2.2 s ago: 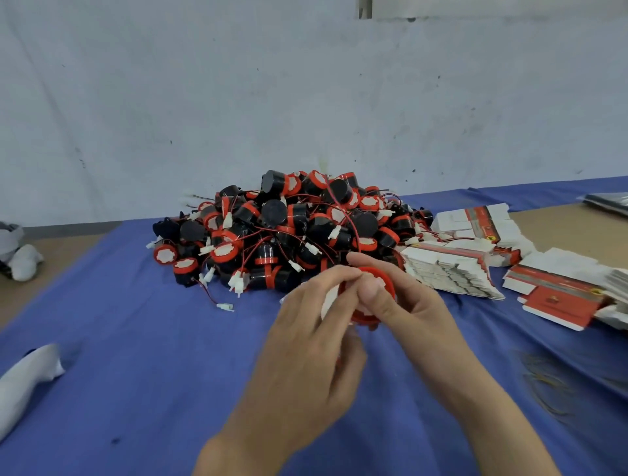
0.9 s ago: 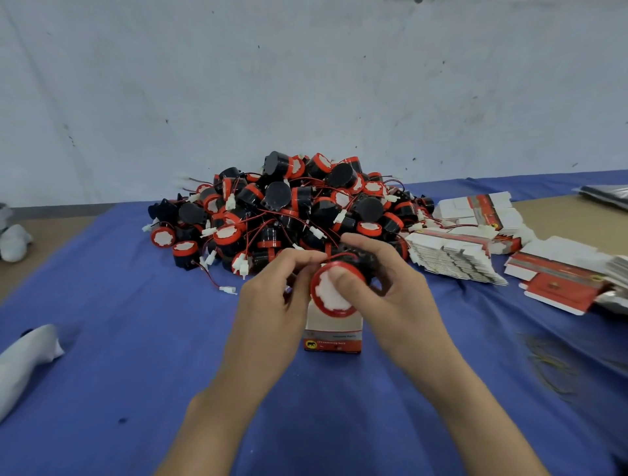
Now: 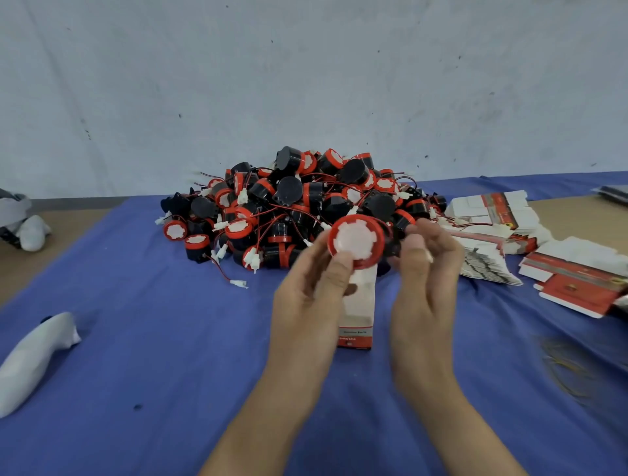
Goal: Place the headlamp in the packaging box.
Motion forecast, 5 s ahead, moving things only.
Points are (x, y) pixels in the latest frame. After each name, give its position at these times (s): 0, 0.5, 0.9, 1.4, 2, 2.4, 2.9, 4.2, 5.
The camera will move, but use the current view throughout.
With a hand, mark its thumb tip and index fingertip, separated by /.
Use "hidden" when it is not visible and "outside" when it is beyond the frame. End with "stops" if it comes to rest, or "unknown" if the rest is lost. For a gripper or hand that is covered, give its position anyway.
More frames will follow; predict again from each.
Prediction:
red and black headlamp: (357, 241) (313, 269) (340, 290) (334, 315) (329, 316) (326, 317) (330, 317) (330, 318) hidden
red and white packaging box: (357, 316) (342, 315) (340, 316) (328, 301) (337, 300) (331, 326) (332, 329) (326, 333) (332, 328)
left hand: (345, 255)/(342, 228) (297, 267)/(296, 252) (328, 284)/(331, 267) (308, 318)/(312, 295) (306, 315)/(314, 301) (303, 325)/(318, 297) (301, 328)/(316, 294) (278, 296)/(290, 296) (319, 306)/(320, 300)
right hand: (414, 232)/(417, 221) (343, 339)/(371, 265) (341, 323)/(354, 264) (331, 338)/(336, 282) (333, 345)/(323, 298) (327, 336)/(330, 304) (328, 339)/(332, 303) (332, 329)/(323, 300) (353, 318)/(346, 319)

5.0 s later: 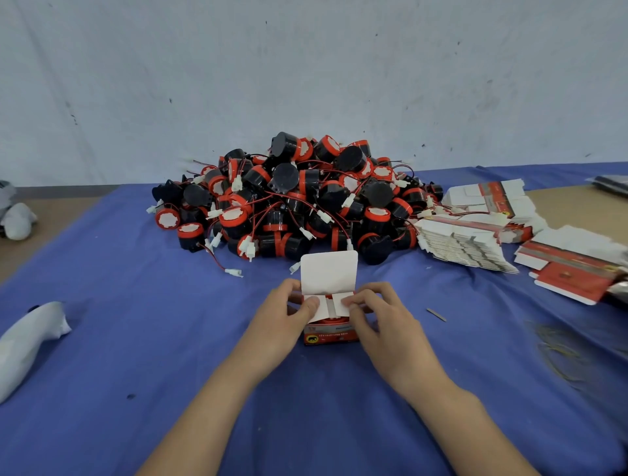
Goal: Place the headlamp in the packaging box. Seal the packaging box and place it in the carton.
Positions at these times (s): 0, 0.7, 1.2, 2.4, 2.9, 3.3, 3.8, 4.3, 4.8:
red and white packaging box: (329, 316) (329, 322) (334, 323) (335, 324) (334, 323) (342, 311) (339, 298) (346, 299) (347, 301)
left hand: (316, 293)/(317, 288) (296, 300)/(320, 295) (328, 315)/(335, 316) (328, 318)/(332, 316) (326, 339)/(331, 334) (327, 290)/(331, 286) (326, 266)/(333, 277) (342, 268)/(343, 277) (338, 272)/(338, 278)
right hand: (350, 306)/(343, 307) (336, 327)/(360, 317) (350, 339)/(341, 312) (356, 325)/(342, 317) (351, 337)/(341, 326) (360, 290)/(347, 293) (349, 272)/(337, 282) (355, 268)/(342, 285) (349, 270)/(335, 282)

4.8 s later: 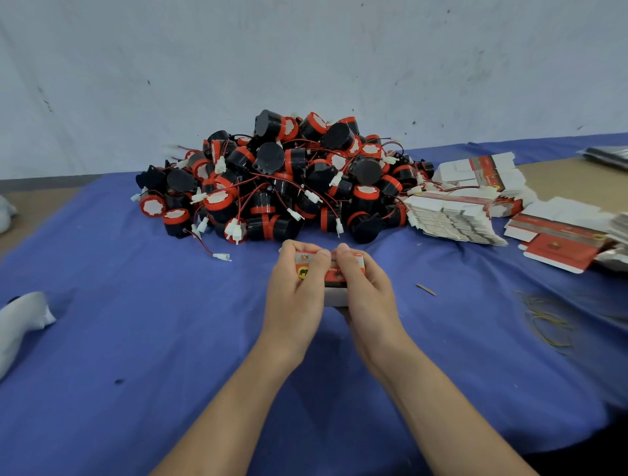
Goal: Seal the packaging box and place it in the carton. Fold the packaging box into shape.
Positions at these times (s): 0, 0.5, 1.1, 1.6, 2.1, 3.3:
red and white packaging box: (334, 278) (328, 272) (329, 288) (432, 259) hidden hidden
left hand: (324, 249)/(324, 255) (313, 240)/(322, 246) (309, 260)/(319, 271) (395, 223)/(414, 237) unknown
right hand: (335, 246)/(321, 259) (339, 242)/(320, 251) (335, 260)/(328, 281) (507, 226)/(461, 217) outside (444, 234)/(443, 215)

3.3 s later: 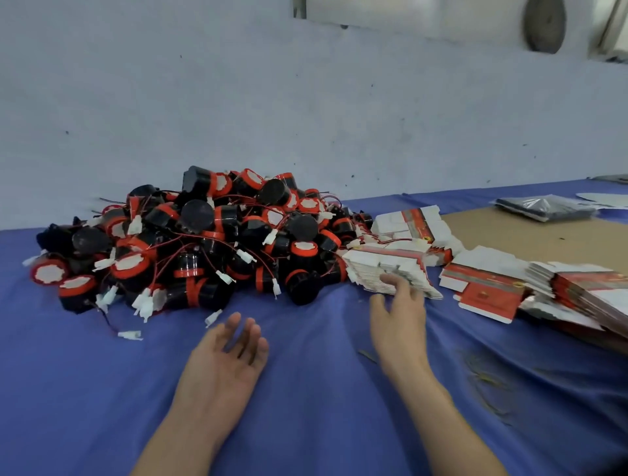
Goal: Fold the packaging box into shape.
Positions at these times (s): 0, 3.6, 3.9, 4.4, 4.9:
red and white packaging box: hidden (515, 233) (555, 216) (460, 302) (484, 273)
bunch of flat box blanks: hidden (475, 225) (427, 300) stops
right hand: (381, 293)/(379, 273) (519, 247)/(521, 247) (547, 234)/(534, 229) (459, 313)/(451, 308) (483, 297)/(476, 287)

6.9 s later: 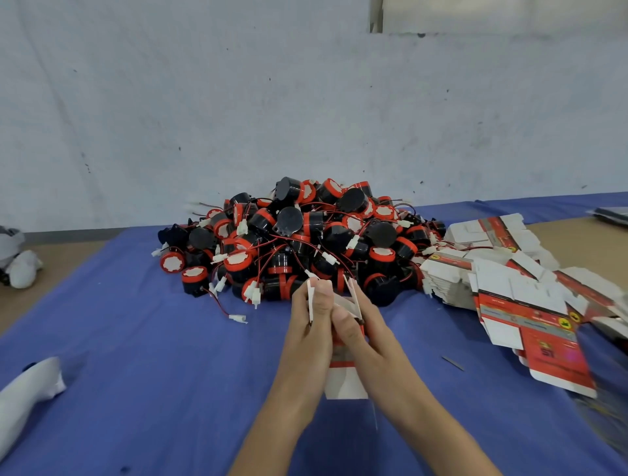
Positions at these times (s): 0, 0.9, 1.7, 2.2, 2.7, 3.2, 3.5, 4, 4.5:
red and white packaging box: (339, 343) (342, 329) (350, 337) (354, 341) (365, 328) (360, 330) (362, 321) (356, 321) (357, 301)
left hand: (324, 286)/(341, 278) (323, 291)/(348, 277) (345, 299)/(352, 291) (346, 296)/(363, 284) (362, 301)/(365, 295) (369, 319)/(360, 295) (345, 302)/(361, 286) (357, 302)/(355, 274) (297, 287)/(306, 278)
right hand: (339, 312)/(344, 271) (356, 301)/(341, 282) (362, 306)/(348, 289) (366, 318)/(351, 301) (357, 331)/(359, 284) (333, 358)/(355, 277) (347, 339)/(361, 270) (335, 362)/(359, 272) (345, 341)/(384, 277)

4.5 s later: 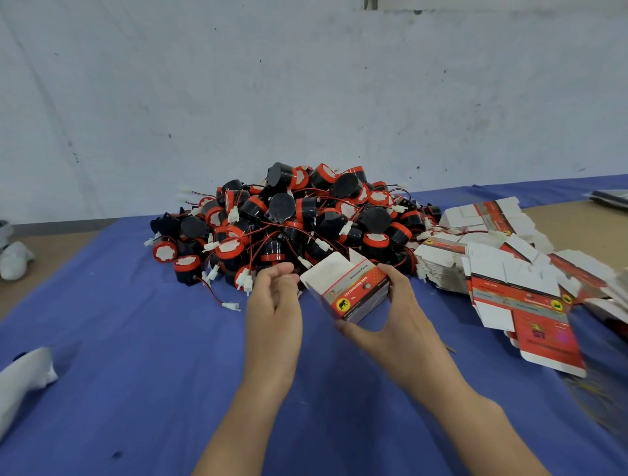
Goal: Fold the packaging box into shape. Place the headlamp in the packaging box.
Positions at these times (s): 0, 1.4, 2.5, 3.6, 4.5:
red and white packaging box: (348, 287) (353, 333) stops
red and black headlamp: hidden hidden (404, 274) (342, 304) (379, 279)
left hand: (287, 273)/(296, 264) (275, 205)/(261, 188) (385, 297)/(376, 228) (323, 280)/(338, 272) (370, 294)/(363, 268)
right hand: (336, 326)/(375, 262) (413, 274)/(412, 255) (398, 270)/(386, 249) (329, 303)/(350, 267) (406, 258)/(372, 269)

